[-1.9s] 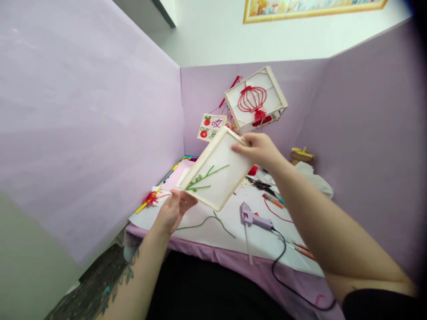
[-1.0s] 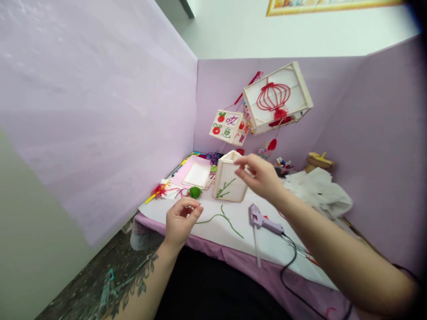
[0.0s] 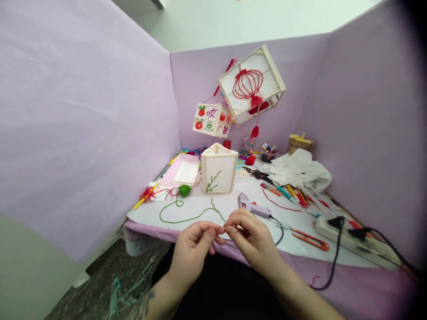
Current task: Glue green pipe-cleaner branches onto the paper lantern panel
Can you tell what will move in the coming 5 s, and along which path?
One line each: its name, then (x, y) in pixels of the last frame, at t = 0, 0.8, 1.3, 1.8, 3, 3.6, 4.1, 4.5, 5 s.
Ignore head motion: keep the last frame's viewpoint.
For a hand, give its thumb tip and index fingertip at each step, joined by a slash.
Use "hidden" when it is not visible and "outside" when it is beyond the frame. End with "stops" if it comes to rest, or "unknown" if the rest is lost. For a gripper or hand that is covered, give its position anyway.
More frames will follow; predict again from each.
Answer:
orange-handled thread snips: (308, 238) (308, 238) (308, 238) (308, 238) (308, 238) (308, 238) (308, 238) (291, 229) (299, 212)
left hand: (215, 228)/(220, 230) (219, 232)/(222, 221) (222, 237)/(213, 220) (225, 232)/(217, 222) (227, 240)/(219, 237) (216, 238)/(213, 241) (212, 202)/(216, 201) (219, 200)/(221, 203) (225, 206)/(224, 203)
right hand: (228, 225)/(227, 232) (232, 228)/(235, 237) (257, 221)/(261, 226) (327, 264)/(326, 264) (227, 245)/(233, 264) (262, 197)/(256, 193) (255, 217)/(256, 222) (298, 227)/(291, 222) (298, 217)/(298, 219)

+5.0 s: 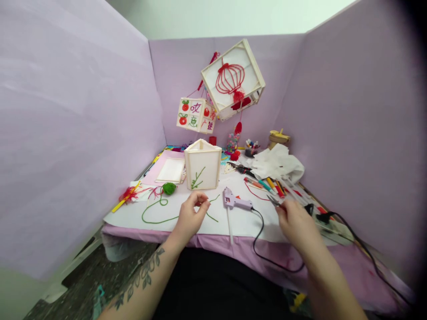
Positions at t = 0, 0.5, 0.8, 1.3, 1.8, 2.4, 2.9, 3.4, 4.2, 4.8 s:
orange-handled thread snips: (276, 203) (222, 216) (223, 217) (236, 206) (265, 196) (273, 209) stops
short green yarn piece: hidden hidden hidden (204, 199) (210, 203) (221, 211) (227, 213) (222, 216) (221, 226) (223, 220)
left hand: (209, 202)/(207, 200) (206, 205)/(206, 203) (210, 208)/(210, 209) (198, 201)/(200, 198) (196, 195)/(196, 195) (224, 212)/(216, 213) (219, 209)/(213, 209) (223, 215)/(208, 207) (222, 232)/(213, 216) (221, 226)/(223, 221)
right hand: (276, 207)/(276, 210) (223, 213)/(218, 221) (223, 211)/(218, 219) (236, 205)/(231, 209) (265, 199)/(265, 191) (225, 214)/(220, 207) (234, 215)/(229, 214) (228, 222)/(221, 219) (221, 228)/(220, 229) (226, 219)/(229, 223)

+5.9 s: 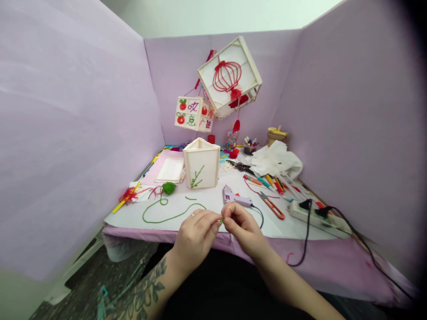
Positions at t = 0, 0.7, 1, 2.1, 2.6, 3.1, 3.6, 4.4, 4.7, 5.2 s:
triangular paper lantern with green branches: (202, 164) (202, 164) (202, 164) (202, 161) (198, 177) (198, 181) (195, 185) stops
left hand: (218, 223)/(223, 219) (219, 225)/(223, 225) (216, 222)/(221, 222) (180, 196)/(182, 198) (172, 202)/(180, 203) (172, 208)/(171, 210) (170, 211)/(167, 209) (174, 215)/(172, 215) (182, 219)/(179, 219) (185, 218)/(180, 219)
right hand: (223, 218)/(226, 222) (223, 217)/(225, 221) (230, 213)/(230, 212) (219, 159)/(222, 159) (214, 172)/(216, 172) (213, 175)/(214, 175) (210, 177)/(210, 177) (208, 173)/(209, 173) (210, 175)/(209, 173) (224, 178)/(221, 172)

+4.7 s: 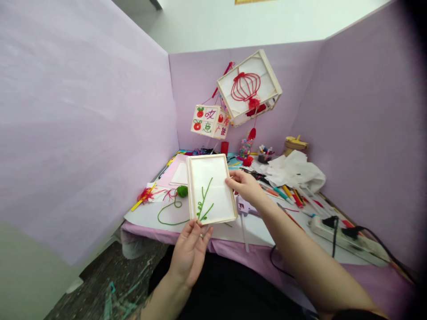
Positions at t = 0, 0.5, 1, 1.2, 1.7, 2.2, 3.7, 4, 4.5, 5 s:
lilac hot glue gun: (245, 207) (245, 207) (252, 202) (269, 196) (231, 218) (225, 219) stops
right hand: (226, 181)/(225, 179) (240, 185)/(237, 178) (258, 211)/(252, 203) (272, 201)/(263, 197) (225, 224)/(226, 242) (219, 224)/(221, 245) (219, 220)/(223, 243) (219, 221)/(223, 244) (219, 220)/(223, 245) (219, 221)/(223, 248)

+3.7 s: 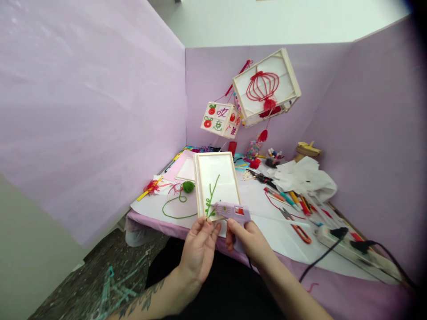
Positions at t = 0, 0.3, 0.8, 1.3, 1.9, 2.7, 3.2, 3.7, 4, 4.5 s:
lilac hot glue gun: (235, 215) (235, 215) (235, 214) (235, 215) (235, 214) (236, 216) (234, 220) (258, 205) (254, 210) (254, 210)
right hand: (225, 218)/(228, 240) (225, 218)/(227, 241) (226, 218)/(228, 243) (225, 218)/(227, 245) (225, 218)/(227, 246) (225, 220)/(229, 246) (224, 226)/(230, 250) (266, 214)/(261, 199) (266, 211)/(258, 202) (214, 219)/(209, 220)

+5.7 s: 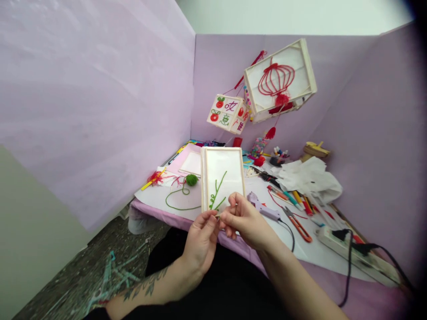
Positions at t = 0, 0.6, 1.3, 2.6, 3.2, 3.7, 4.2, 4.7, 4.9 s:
short green yarn piece: (218, 215) (215, 215) (214, 218) (214, 216) (217, 198) (213, 199) (214, 198) stops
left hand: (217, 216)/(217, 213) (217, 217)/(216, 221) (213, 217)/(211, 220) (212, 215)/(210, 216) (210, 213)/(208, 214) (210, 216)/(208, 216) stops
right hand: (219, 213)/(231, 207) (212, 216)/(226, 212) (219, 221)/(217, 220) (219, 220)/(215, 222) (221, 200)/(220, 203) (218, 199)/(216, 201) (219, 199)/(217, 203) (220, 198)/(219, 199) (222, 196)/(220, 198)

